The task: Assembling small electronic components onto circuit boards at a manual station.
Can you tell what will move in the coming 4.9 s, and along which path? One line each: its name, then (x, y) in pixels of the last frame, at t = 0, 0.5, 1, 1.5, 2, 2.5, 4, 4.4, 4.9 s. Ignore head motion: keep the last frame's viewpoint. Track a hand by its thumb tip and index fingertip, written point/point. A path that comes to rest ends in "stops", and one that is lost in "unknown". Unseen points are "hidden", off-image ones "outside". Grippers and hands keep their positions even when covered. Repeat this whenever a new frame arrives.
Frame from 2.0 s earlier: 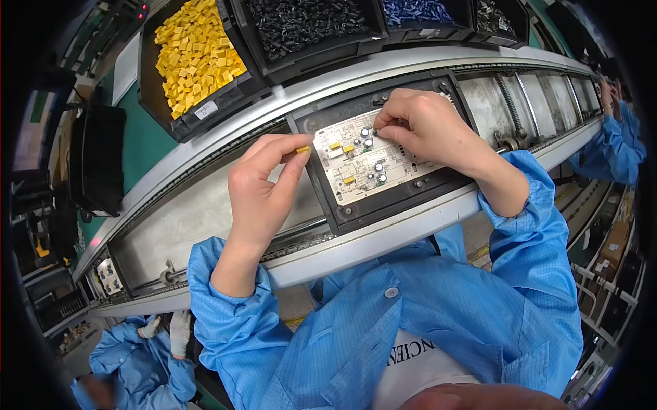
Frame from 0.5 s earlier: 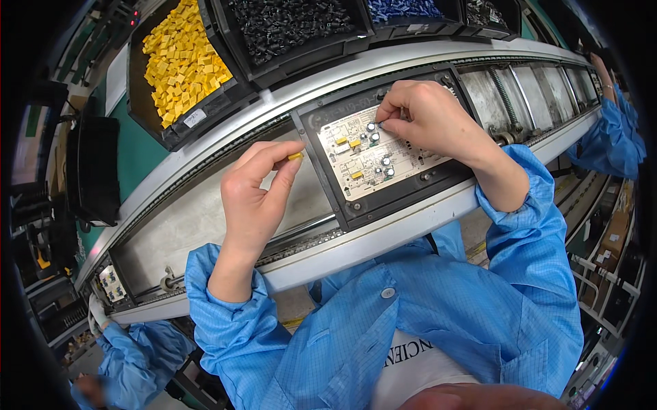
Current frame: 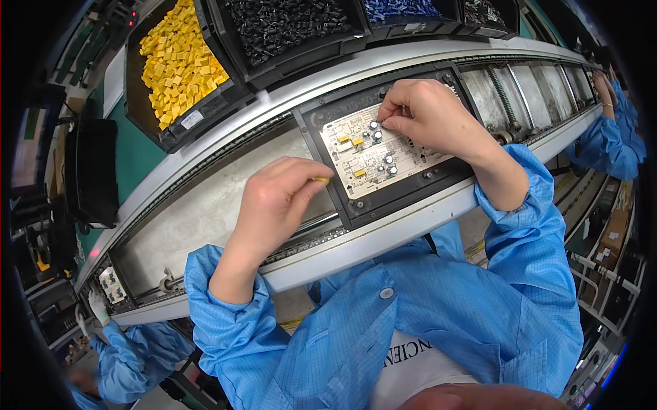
yellow box capacitor: (321, 180) (339, 192) (271, 206) (301, 202) (307, 205) (314, 203) (329, 192) stops
blue cylindrical capacitor: (379, 124) (383, 122) (398, 108) (384, 137) (384, 142) (379, 143) (378, 155) (374, 160) (362, 171)
left hand: (318, 182)/(324, 171) (339, 199)/(342, 189) (268, 212)/(276, 205) (291, 208)/(298, 197) (296, 210)/(300, 199) (304, 208)/(306, 202) (319, 198)/(323, 191) (323, 199)/(328, 195) (320, 186)/(321, 176)
right hand: (390, 122)/(389, 114) (392, 121)/(392, 109) (397, 110)/(379, 109) (388, 136)/(377, 136) (389, 144)/(377, 145) (386, 144)/(371, 144) (379, 149)/(378, 151) (379, 160)/(379, 158) (370, 168)/(372, 160)

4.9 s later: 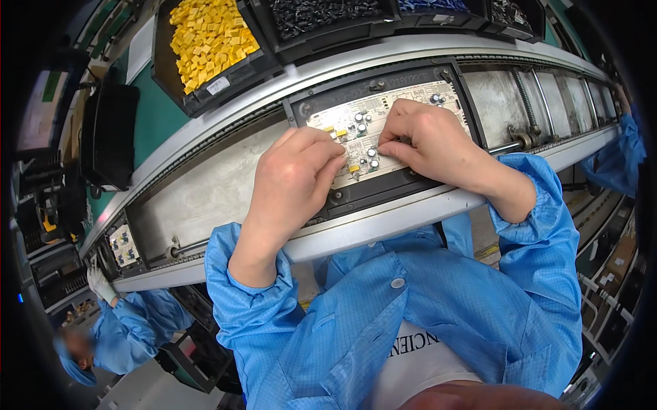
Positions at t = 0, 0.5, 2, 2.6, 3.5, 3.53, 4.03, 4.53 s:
black cylindrical capacitor: hidden hidden hidden outside (414, 56) (413, 62) (422, 104) (427, 105)
left hand: (336, 160)/(338, 150) (339, 159)/(338, 149) outside outside (408, 48)/(411, 44) (409, 55)/(411, 51) (416, 106)/(422, 96) (418, 105)/(422, 100)
right hand: (387, 149)/(390, 141) (395, 143)/(395, 137) (454, 101)/(454, 84) (457, 89)/(461, 78) (520, 17)/(519, 12) (518, 16)/(517, 11) (507, 9)/(508, 11) (537, 2)/(533, 2)

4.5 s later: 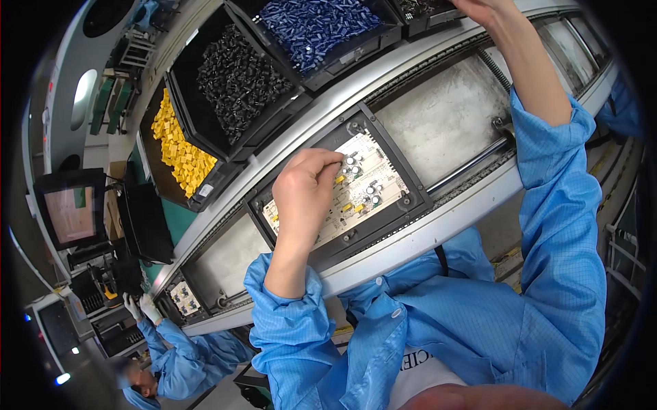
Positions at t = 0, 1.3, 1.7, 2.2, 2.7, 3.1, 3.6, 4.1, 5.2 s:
black cylindrical capacitor: hidden hidden (265, 179) (289, 174) (341, 174) (344, 173) (348, 173) (349, 177) (369, 185)
small silver metal component: hidden (363, 81) (358, 92) (373, 122) (396, 170) (401, 167) (387, 143) (390, 140) hidden
left hand: (331, 168)/(334, 160) (338, 166)/(343, 154) (266, 176)/(265, 155) (275, 172)/(287, 163) (335, 184)/(335, 170) (340, 182)/(340, 173) (346, 180)/(345, 176) (347, 185)/(345, 180) (361, 187)/(364, 187)
right hand: outside (366, 73)/(356, 80) (364, 89)/(358, 95) (378, 117)/(369, 117) (405, 169)/(397, 164) (412, 165)/(404, 159) (415, 165)/(408, 159) (416, 160)/(411, 156) (406, 87)/(389, 82)

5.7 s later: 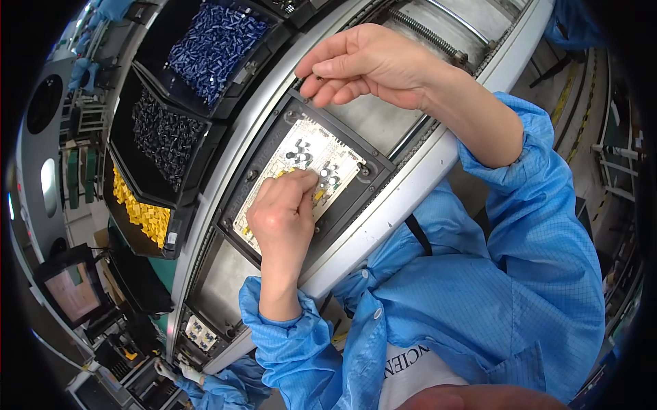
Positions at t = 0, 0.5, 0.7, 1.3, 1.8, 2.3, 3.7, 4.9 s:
black cylindrical capacitor: (316, 178) (331, 164) (322, 156) stops
black cylindrical capacitor: hidden hidden hidden (245, 190) (241, 179) (245, 179) (265, 182) (271, 180)
left hand: (309, 184)/(312, 181) (313, 176)/(325, 158) (287, 183)/(279, 164) (241, 194)/(240, 182) (240, 184)/(245, 176) (242, 181)/(247, 171) (266, 187)/(262, 172) (265, 185)/(267, 173)
right hand: (314, 71)/(299, 73) (315, 73)/(302, 80) (316, 71)/(314, 86) (288, 169)/(283, 163) (296, 162)/(293, 156) (297, 150)/(292, 145) outside outside

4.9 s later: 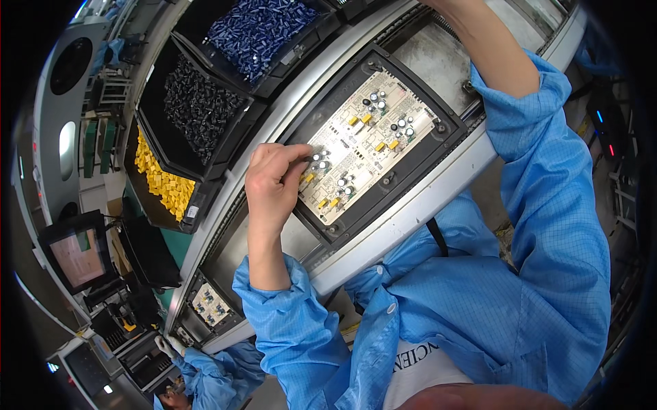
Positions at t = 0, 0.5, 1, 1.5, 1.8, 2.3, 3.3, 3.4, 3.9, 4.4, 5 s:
circuit board in black carrier: (362, 145) (362, 145) (362, 145) (362, 145) (362, 145) (362, 145) (362, 145) (362, 145) (360, 142) (356, 152) (439, 69)
circuit board in black carrier: (209, 304) (209, 304) (209, 304) (209, 304) (209, 304) (209, 304) (209, 304) (209, 304) (209, 304) (218, 284) (237, 263)
black cylindrical capacitor: hidden hidden (209, 129) (213, 135) (218, 160) (252, 187) (336, 180) (342, 177) (336, 185) (336, 185) hidden
small silver metal component: hidden hidden (361, 3) (362, 123) (372, 159) (379, 153) hidden hidden hidden hidden hidden
left hand: (301, 164)/(306, 151) (294, 160)/(296, 142) (209, 135)/(209, 131) (215, 132)/(215, 126) (221, 154)/(219, 146) (262, 179)/(259, 166) (330, 181)/(337, 167) (332, 179)/(343, 163) (246, 213)/(239, 204) (201, 311)/(206, 314) (220, 295)/(229, 303)
right hand: outside outside outside (364, 120)/(365, 117) (377, 156)/(385, 150) (385, 144)/(393, 143) (393, 133)/(398, 135) (394, 134)/(399, 136) (398, 127)/(402, 130) (314, 264)/(298, 244) (402, 144)/(400, 121)

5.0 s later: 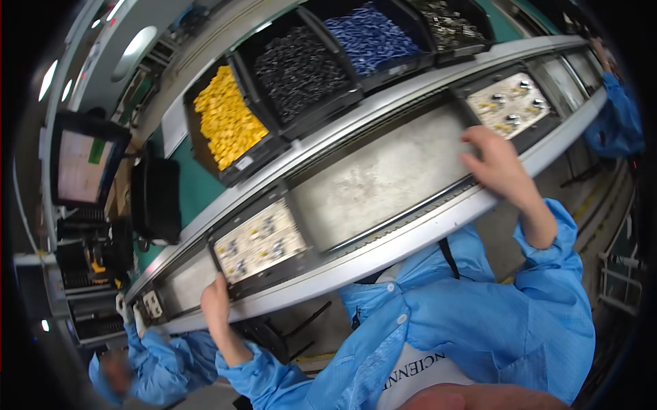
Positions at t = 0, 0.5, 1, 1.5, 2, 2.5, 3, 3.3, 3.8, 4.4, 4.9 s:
circuit board in black carrier: (507, 105) (552, 92) stops
circuit board in black carrier: (258, 241) (308, 208) stops
yellow box capacitors: hidden hidden hidden (212, 114) (209, 130) (302, 164) (325, 182) (327, 178) (328, 190) (333, 190) hidden
blue cylindrical capacitor: hidden hidden hidden hidden hidden hidden (366, 36) (392, 40) (375, 114) (362, 151) (366, 160)
left hand: (219, 274)/(223, 288) (238, 187)/(229, 172) (224, 116)/(220, 103) (215, 113)/(215, 113) (203, 132)/(209, 127) (300, 167)/(302, 160) (324, 185)/(323, 178) (323, 183)/(321, 178) (323, 195)/(322, 190) (327, 193)/(327, 193) (328, 197)/(331, 195)
right hand: (467, 156)/(468, 139) (458, 137)/(461, 125) (398, 146)/(402, 144) (395, 147)/(399, 145) (393, 143)/(396, 142) (376, 54)/(377, 43) (371, 37)/(369, 35) (385, 32)/(373, 32) (376, 106)/(366, 112) (368, 150)/(356, 146) (372, 161)/(362, 156)

